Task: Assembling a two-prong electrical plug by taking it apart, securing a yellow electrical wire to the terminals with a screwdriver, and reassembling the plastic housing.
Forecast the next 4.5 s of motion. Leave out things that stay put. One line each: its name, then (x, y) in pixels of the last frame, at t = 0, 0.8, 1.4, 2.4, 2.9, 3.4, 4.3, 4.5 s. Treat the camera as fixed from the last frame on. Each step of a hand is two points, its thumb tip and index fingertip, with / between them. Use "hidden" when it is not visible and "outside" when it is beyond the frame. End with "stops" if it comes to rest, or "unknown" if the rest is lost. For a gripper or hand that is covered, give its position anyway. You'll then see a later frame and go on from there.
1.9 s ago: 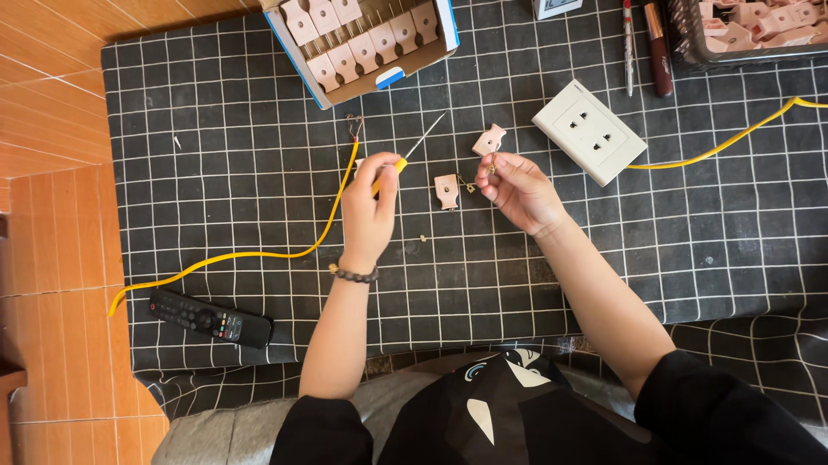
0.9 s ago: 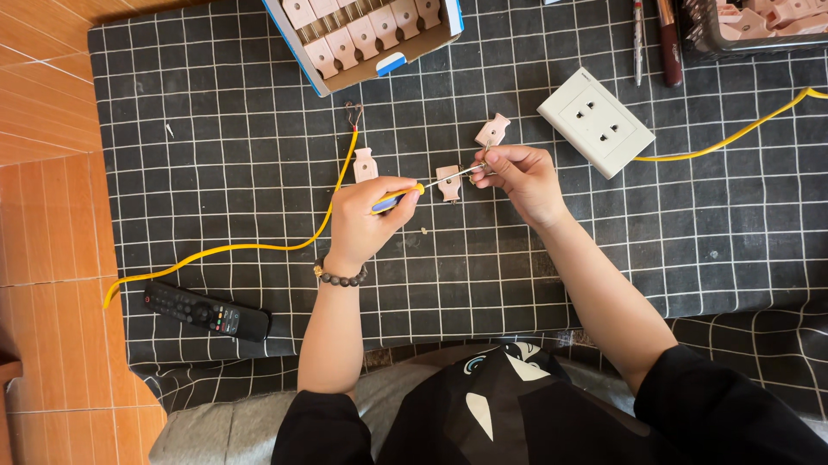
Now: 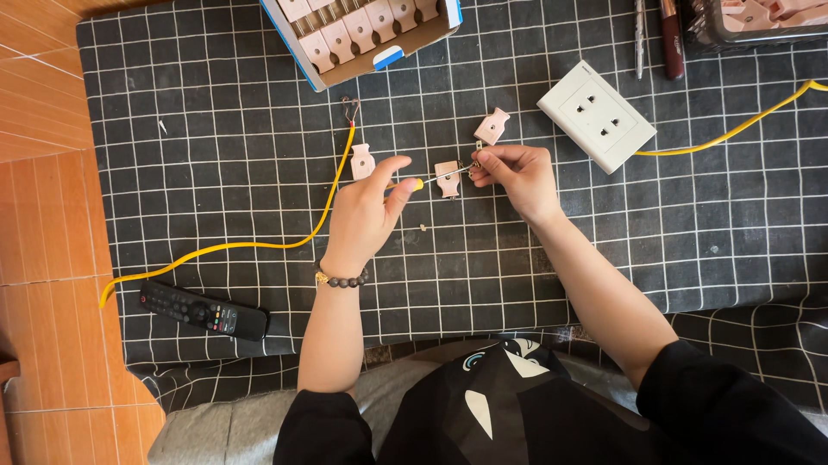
left hand: (409, 184)/(408, 166) (406, 183)/(404, 171) (409, 189)/(408, 180) (413, 184)/(412, 180) (400, 179)/(406, 187) (407, 185)/(422, 165) (417, 185)/(421, 151) (410, 186)/(422, 155)

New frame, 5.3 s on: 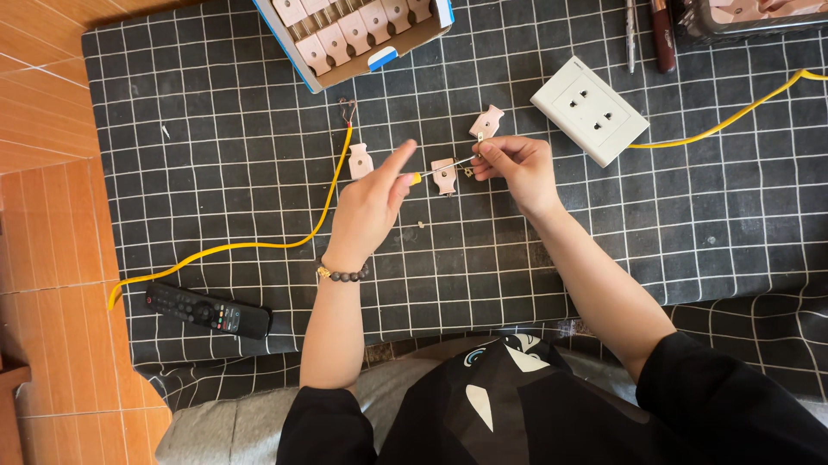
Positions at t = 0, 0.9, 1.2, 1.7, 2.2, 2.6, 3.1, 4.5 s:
yellow and blue screwdriver: (417, 177) (403, 156) (418, 155) (446, 210) (447, 206) (443, 207) (437, 201) (436, 154)
metal plug prong: (479, 149) (498, 141) hidden hidden hidden hidden hidden hidden
metal plug prong: (466, 169) (466, 169) (466, 169) (465, 155) (465, 142) (453, 141) (453, 141) (451, 179)
pink plug housing half: (444, 176) (444, 176) (444, 176) (442, 168) (450, 159) (451, 160) (440, 191) (440, 198)
left hand: (407, 182)/(412, 146) (385, 156)/(393, 135) (425, 161)/(418, 139) (449, 199)/(453, 192) (446, 194)/(446, 189) (441, 198)/(442, 191) (442, 189)/(442, 179) (447, 175)/(449, 170)
right hand: (483, 142)/(476, 147) (501, 151)/(505, 146) (473, 167)/(476, 154) (478, 163)/(476, 159) (486, 151)/(475, 135) (474, 155)/(464, 139) (462, 155)/(466, 140) (452, 182)/(457, 173)

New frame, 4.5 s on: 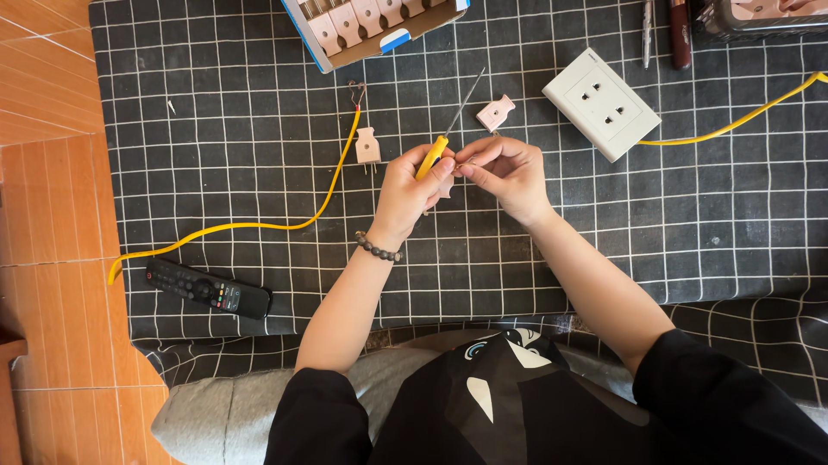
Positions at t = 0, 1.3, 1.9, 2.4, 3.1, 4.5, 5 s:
yellow and blue screwdriver: (442, 141) (451, 165) (454, 170) (453, 165) (445, 182) (435, 155) (417, 167)
metal plug prong: (457, 167) (460, 168) (461, 167) (461, 167) (461, 172) (497, 138) (497, 139)
left hand: (453, 163)/(455, 158) (448, 170)/(451, 153) (459, 178)/(456, 166) (459, 177)/(456, 163) (448, 184)/(456, 174) (432, 165)/(430, 148) (411, 170)/(417, 163)
right hand: (457, 170)/(463, 161) (464, 164)/(466, 155) (461, 173)/(466, 163) (466, 169)/(467, 165) (461, 174)/(462, 174) (497, 139)/(497, 138) (498, 139)/(501, 136)

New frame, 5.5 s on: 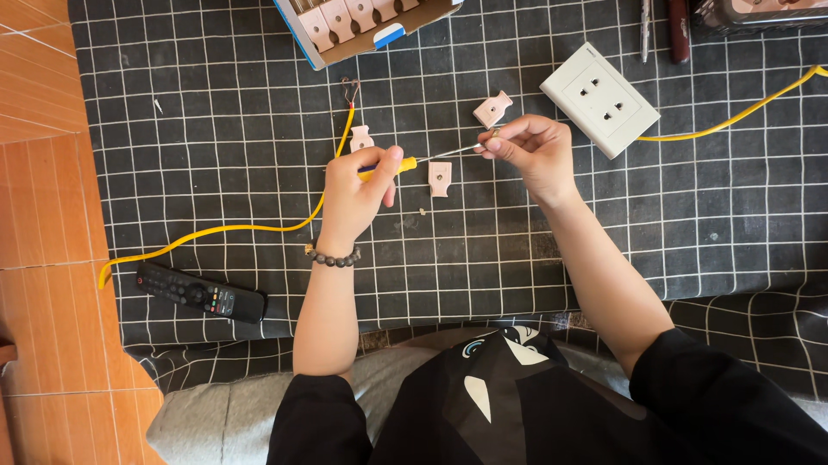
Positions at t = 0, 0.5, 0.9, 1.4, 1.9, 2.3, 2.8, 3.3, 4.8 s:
yellow and blue screwdriver: (411, 163) (413, 167) (416, 163) (417, 163) (417, 161) (416, 159) (411, 159) (409, 139) (453, 191)
metal plug prong: (492, 138) (492, 138) (497, 133) (492, 135) (485, 139) (483, 141) (481, 144) (477, 150) (459, 167)
left hand: (398, 153)/(399, 184) (404, 162)/(408, 174) (401, 157)/(408, 173) (405, 159)/(410, 164) (415, 164)/(411, 153) (414, 163)/(413, 155) (410, 161)/(407, 153) (403, 154)/(411, 125) (445, 184)/(451, 175)
right hand: (488, 141)/(495, 137) (485, 140)/(493, 137) (500, 132)/(502, 132) (492, 135)/(497, 134) (485, 137)/(491, 137) (485, 137)/(488, 138) (483, 142)/(483, 143) (482, 147)/(480, 144) (458, 169)/(460, 161)

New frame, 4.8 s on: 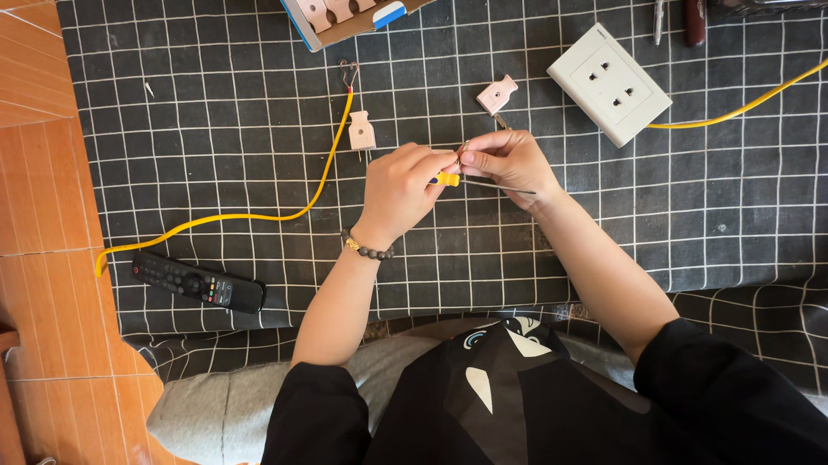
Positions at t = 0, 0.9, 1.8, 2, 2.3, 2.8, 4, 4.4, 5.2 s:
yellow and blue screwdriver: (454, 180) (453, 176) (408, 159) (407, 158) (408, 157) (403, 154) (400, 155) (406, 150) (407, 150)
metal plug prong: (461, 155) (463, 154) (490, 131) (490, 130) (488, 132) (478, 139) stops
left hand: (447, 172)/(453, 163) (446, 172)/(455, 160) (401, 164)/(406, 152) (403, 164)/(408, 151) (403, 165)/(408, 153) (398, 153)/(401, 148) (388, 142)/(394, 128) (400, 151)/(407, 128) (399, 153)/(408, 123)
right hand: (460, 157)/(462, 148) (464, 156)/(464, 156) (494, 127)/(490, 128) (492, 128)/(489, 129) (490, 129)/(488, 130) (478, 139)/(481, 136) stops

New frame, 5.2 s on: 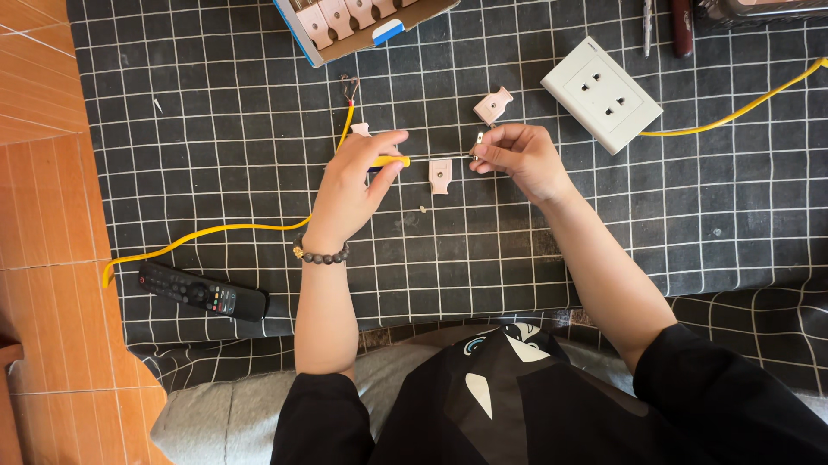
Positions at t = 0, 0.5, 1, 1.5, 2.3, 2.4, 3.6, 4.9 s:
yellow and blue screwdriver: (406, 160) (406, 166) (406, 164) (395, 138) (413, 155) stops
metal plug prong: (476, 149) (476, 149) (474, 151) (470, 146) (454, 164) (449, 162) (456, 165) (458, 171)
pink plug housing half: (493, 105) (493, 105) (493, 105) (493, 105) (493, 105) (493, 105) (478, 146) (466, 177)
left hand: (399, 163)/(407, 134) (395, 162)/(402, 137) (401, 166)/(412, 147) (400, 139)/(394, 122) (442, 158)/(445, 158) (435, 153)/(440, 156) (440, 163)/(449, 161) (435, 166)/(448, 169)
right hand: (476, 149)/(478, 147) (475, 151)/(477, 148) (473, 154)/(476, 150) (470, 155)/(475, 136) (484, 133)/(479, 125) (516, 116)/(492, 97) (488, 128)/(474, 137) (454, 187)/(455, 167)

